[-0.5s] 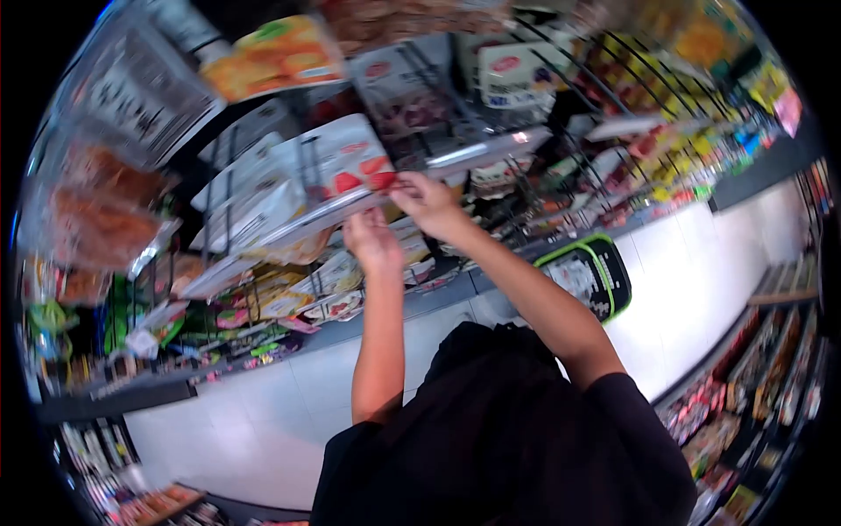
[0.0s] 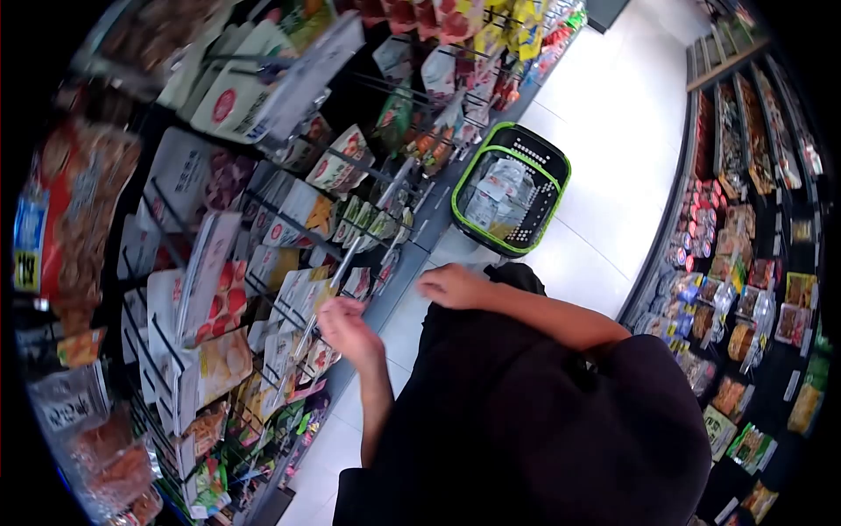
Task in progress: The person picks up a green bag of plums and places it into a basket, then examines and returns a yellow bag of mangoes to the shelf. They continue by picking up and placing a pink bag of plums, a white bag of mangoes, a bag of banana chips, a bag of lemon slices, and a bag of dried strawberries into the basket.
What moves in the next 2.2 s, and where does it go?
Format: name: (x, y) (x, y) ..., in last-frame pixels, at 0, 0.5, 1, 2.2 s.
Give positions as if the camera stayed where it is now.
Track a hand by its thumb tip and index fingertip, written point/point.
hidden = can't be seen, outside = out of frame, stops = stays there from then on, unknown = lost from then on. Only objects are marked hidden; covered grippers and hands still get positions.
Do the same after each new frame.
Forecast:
white snack bag: (495, 210) (495, 210) (495, 210) (521, 191)
left hand: (330, 303)/(338, 299) (484, 275)/(477, 277) (530, 230)/(526, 233) (527, 190)/(524, 189)
right hand: (423, 291)/(420, 289) (556, 251)/(557, 251) (555, 251)/(560, 255) (557, 229)/(563, 219)

